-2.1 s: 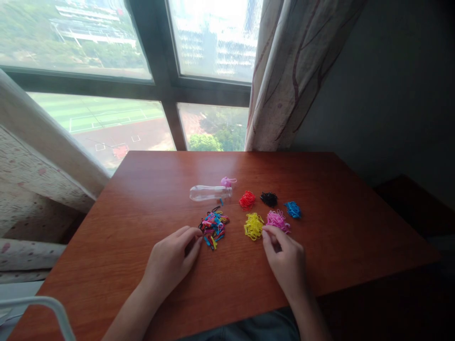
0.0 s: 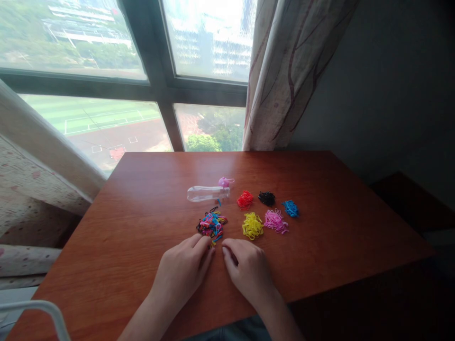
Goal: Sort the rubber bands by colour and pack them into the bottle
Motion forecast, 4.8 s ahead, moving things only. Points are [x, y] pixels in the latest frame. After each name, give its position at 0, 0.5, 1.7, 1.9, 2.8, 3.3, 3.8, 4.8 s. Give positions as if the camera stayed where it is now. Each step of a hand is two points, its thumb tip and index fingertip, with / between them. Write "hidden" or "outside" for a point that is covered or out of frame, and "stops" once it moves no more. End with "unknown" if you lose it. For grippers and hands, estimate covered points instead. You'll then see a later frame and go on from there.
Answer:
yellow rubber band: [213, 243] [212, 239] [249, 221] hidden hidden hidden hidden hidden
black rubber band: hidden hidden hidden hidden hidden [213, 241] [236, 228] [265, 198]
left hand: [210, 248]/[208, 251] [204, 245]/[206, 244] [242, 228]/[245, 233] [241, 224]/[244, 229] [197, 244]/[200, 245] stops
right hand: [228, 249]/[222, 250] [229, 249]/[221, 249] [229, 251]/[227, 257] [228, 250]/[226, 257] [220, 252]/[216, 252] [219, 246]/[214, 250] [246, 232]/[240, 234] [269, 200]/[267, 200]

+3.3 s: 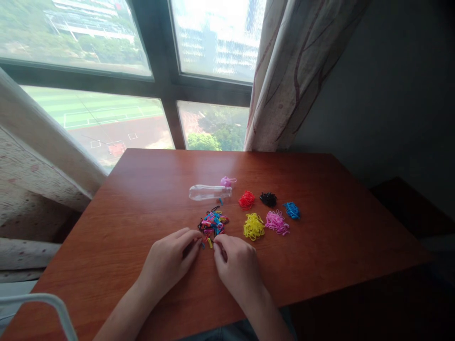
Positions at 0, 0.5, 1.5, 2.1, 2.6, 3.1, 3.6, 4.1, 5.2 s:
black rubber band: [214, 241] [238, 228] [266, 199] hidden hidden hidden hidden hidden hidden
yellow rubber band: [210, 243] [210, 243] [210, 243] [210, 243] [210, 243] [210, 243] [219, 242] [218, 249] [253, 226]
left hand: [199, 242]/[202, 242] [199, 243]/[202, 243] [199, 243]/[203, 243] [200, 245]/[203, 244] [206, 242]/[212, 241] [202, 244]/[205, 243] [212, 242]/[216, 241] [212, 249]/[216, 249] [242, 232]/[241, 235]
right hand: [220, 246]/[214, 250] [247, 232]/[242, 234] [270, 201]/[268, 201] [245, 232]/[239, 233] [230, 248]/[224, 251] [230, 248]/[223, 249] [230, 248]/[222, 250] [229, 248]/[223, 250] [233, 258]/[229, 264]

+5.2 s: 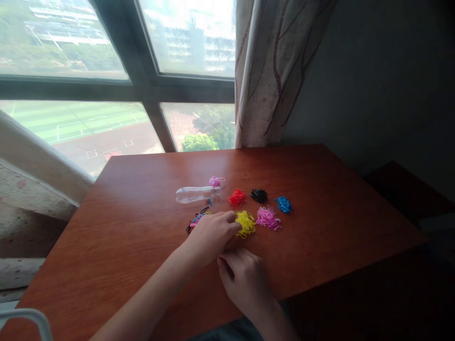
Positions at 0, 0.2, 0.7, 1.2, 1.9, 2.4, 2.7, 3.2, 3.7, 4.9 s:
blue rubber band: hidden hidden hidden hidden [210, 242] [208, 242] [207, 246] [208, 253] [282, 214] hidden
left hand: [233, 232]/[233, 235] [231, 231]/[230, 235] [188, 245]/[189, 245] [194, 248]/[195, 249] stops
right hand: [224, 259]/[221, 266] [224, 258]/[219, 264] [220, 252]/[216, 250] [218, 242]/[213, 242] [216, 249]/[212, 248] [215, 245]/[212, 249] [217, 247]/[213, 248] [216, 256]/[213, 260] [285, 221]/[284, 221] [223, 245]/[218, 247]

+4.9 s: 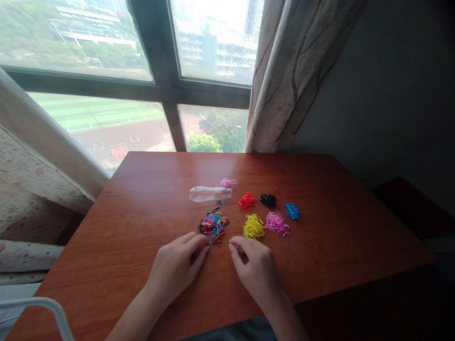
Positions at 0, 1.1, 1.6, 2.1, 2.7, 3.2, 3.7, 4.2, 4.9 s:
red rubber band: [217, 241] [217, 240] [216, 243] [216, 239] [216, 239] [214, 236] [228, 211] [246, 194] hidden
black rubber band: hidden hidden hidden hidden [218, 240] [217, 241] [217, 247] [219, 249] [278, 202]
left hand: [205, 248]/[208, 246] [210, 247]/[215, 246] [209, 242]/[214, 241] [210, 244]/[214, 240] [208, 241]/[212, 239] [208, 241]/[210, 239] [226, 214]/[225, 214] [244, 198]/[243, 195] [201, 245]/[206, 245]
right hand: [234, 245]/[228, 246] [227, 244]/[222, 245] [226, 244]/[222, 246] [226, 243]/[220, 244] [222, 245]/[218, 240] [223, 245]/[218, 245] [226, 254]/[220, 256] [227, 257]/[219, 257] [284, 205]/[281, 203]

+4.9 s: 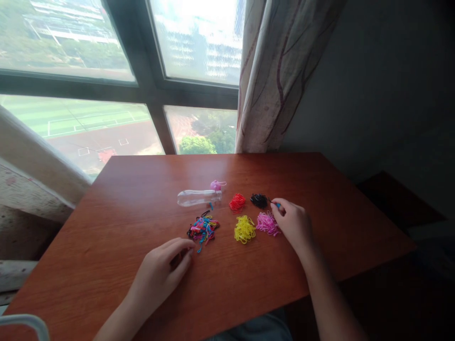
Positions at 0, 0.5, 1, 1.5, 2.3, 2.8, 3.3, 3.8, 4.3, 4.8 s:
left hand: [190, 252]/[196, 251] [189, 250]/[195, 251] [186, 247]/[190, 244] [193, 244]/[197, 238] [199, 239]/[203, 239] [189, 249]/[192, 248] stops
right hand: [274, 205]/[272, 203] [269, 199]/[267, 198] [251, 217]/[246, 217] [219, 254]/[212, 257] [219, 256]/[212, 259] [218, 256]/[212, 260] [218, 254]/[212, 253] [215, 244]/[211, 244] [214, 250]/[210, 254] [216, 248]/[209, 243]

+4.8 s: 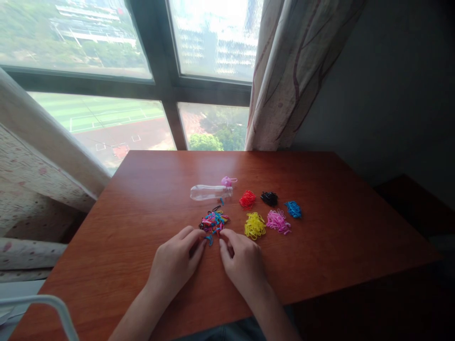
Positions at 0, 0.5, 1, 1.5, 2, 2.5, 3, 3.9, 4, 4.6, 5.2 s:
blue rubber band: [210, 241] [210, 240] [217, 238] [250, 224] [300, 211] hidden hidden hidden hidden hidden hidden
left hand: [203, 240]/[204, 241] [202, 241]/[205, 240] [203, 242]/[206, 241] [203, 242]/[206, 241] [203, 241]/[206, 241] [203, 241]/[205, 241] [214, 232]/[215, 232] [207, 238]/[209, 239] [206, 239]/[209, 239] [207, 242]/[213, 241] [210, 239]/[212, 241]
right hand: [226, 242]/[220, 236] [214, 247]/[214, 245] [225, 240]/[221, 244] [257, 229]/[254, 229] [306, 212]/[305, 214] [289, 219]/[288, 221] [237, 243]/[231, 245] [234, 246]/[229, 248] [233, 247]/[228, 248] [221, 241]/[217, 235] [222, 242]/[218, 242]

